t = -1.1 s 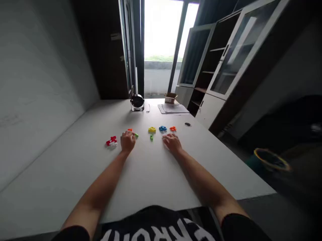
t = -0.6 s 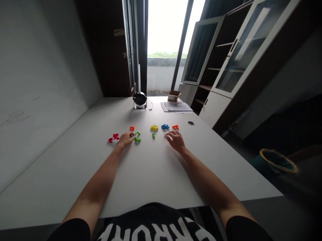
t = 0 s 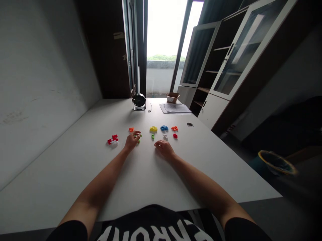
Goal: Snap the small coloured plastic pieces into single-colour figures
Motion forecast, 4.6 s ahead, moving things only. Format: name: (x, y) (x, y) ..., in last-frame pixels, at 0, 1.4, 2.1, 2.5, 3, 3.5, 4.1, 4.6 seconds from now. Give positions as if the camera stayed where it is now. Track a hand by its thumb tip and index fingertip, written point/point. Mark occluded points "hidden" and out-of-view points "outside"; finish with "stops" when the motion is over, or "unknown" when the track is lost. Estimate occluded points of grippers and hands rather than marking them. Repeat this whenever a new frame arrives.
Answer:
green plastic piece: hidden (145, 142) (146, 136) (151, 140) (151, 140) (152, 142) stops
green plastic piece: (138, 141) (148, 146) (144, 147) (141, 145) (138, 142) (136, 140) stops
left hand: (141, 135)/(141, 134) (143, 143)/(145, 139) (144, 139)/(144, 137) (149, 143)/(150, 140) (148, 143)/(149, 141) (151, 142)/(152, 140) (153, 144)/(152, 142) (153, 144)/(153, 144)
right hand: (156, 144)/(155, 146) (156, 146)/(154, 147) (149, 154)/(146, 150) (157, 144)/(155, 144) stops

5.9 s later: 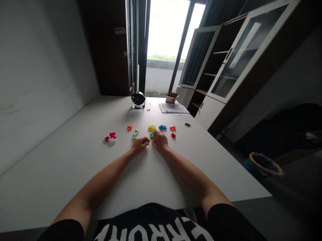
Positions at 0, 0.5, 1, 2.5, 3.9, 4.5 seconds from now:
left hand: (148, 143)/(150, 143) (146, 142)/(149, 142) (147, 143)/(149, 143) (148, 143)/(150, 144) (141, 139)/(142, 137) (134, 137)/(136, 137)

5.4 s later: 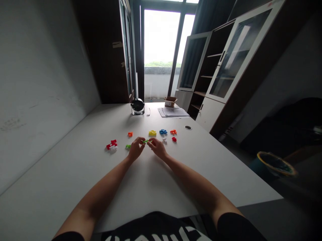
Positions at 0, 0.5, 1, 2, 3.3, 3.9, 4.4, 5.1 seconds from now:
left hand: (145, 143)/(146, 141) (146, 144)/(147, 142) (146, 142)/(146, 144) (145, 143)/(146, 142) (145, 143)/(146, 141) (146, 145)/(148, 145) (146, 146)/(148, 148) (148, 150)/(150, 147)
right hand: (148, 142)/(149, 142) (148, 144)/(148, 143) (149, 145)/(149, 145) (149, 142)/(149, 143) (149, 147)/(147, 141) (151, 147)/(151, 143) (150, 146)/(151, 144) (156, 142)/(154, 140)

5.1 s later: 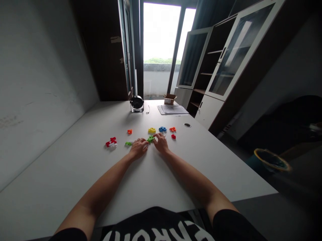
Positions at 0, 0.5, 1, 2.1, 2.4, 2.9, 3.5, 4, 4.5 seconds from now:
green plastic piece: (128, 143) (128, 143) hidden (135, 140) (139, 142) (140, 139) (147, 139) stops
left hand: (147, 148)/(150, 144) (147, 148)/(150, 143) (140, 142)/(141, 142) (134, 141)/(137, 139) (140, 143)/(141, 140) (141, 141)/(143, 136) (144, 139)/(144, 138) (146, 142)/(147, 138) (146, 140)/(147, 140)
right hand: (155, 139)/(153, 137) (154, 140)/(152, 137) (154, 140)/(152, 137) (154, 140)/(152, 138) (154, 139)/(152, 138) (152, 140)/(150, 140) (148, 142)/(148, 139) stops

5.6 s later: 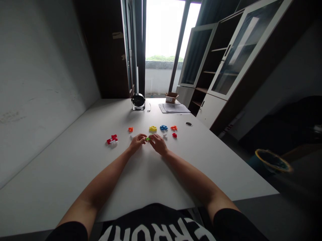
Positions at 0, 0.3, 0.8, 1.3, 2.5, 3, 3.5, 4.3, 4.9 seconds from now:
right hand: (150, 140)/(149, 140) (150, 141)/(149, 140) (151, 139)/(150, 138) (151, 139)/(150, 139) (158, 135)/(156, 135) stops

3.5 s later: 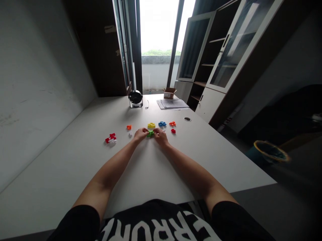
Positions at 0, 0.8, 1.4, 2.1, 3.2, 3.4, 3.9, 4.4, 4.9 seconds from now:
bunch of red and white plastic pieces: (111, 139) (111, 139) (111, 139) (111, 139) (111, 139) (111, 139) (111, 139) (107, 140) (125, 134)
left hand: (150, 134)/(149, 132) (149, 133)/(149, 132) (144, 134)/(145, 131) (146, 136)/(147, 132) (139, 135)/(140, 132) (135, 135)/(137, 131) (130, 135)/(132, 133) (122, 133)/(121, 133) (125, 136)/(126, 131)

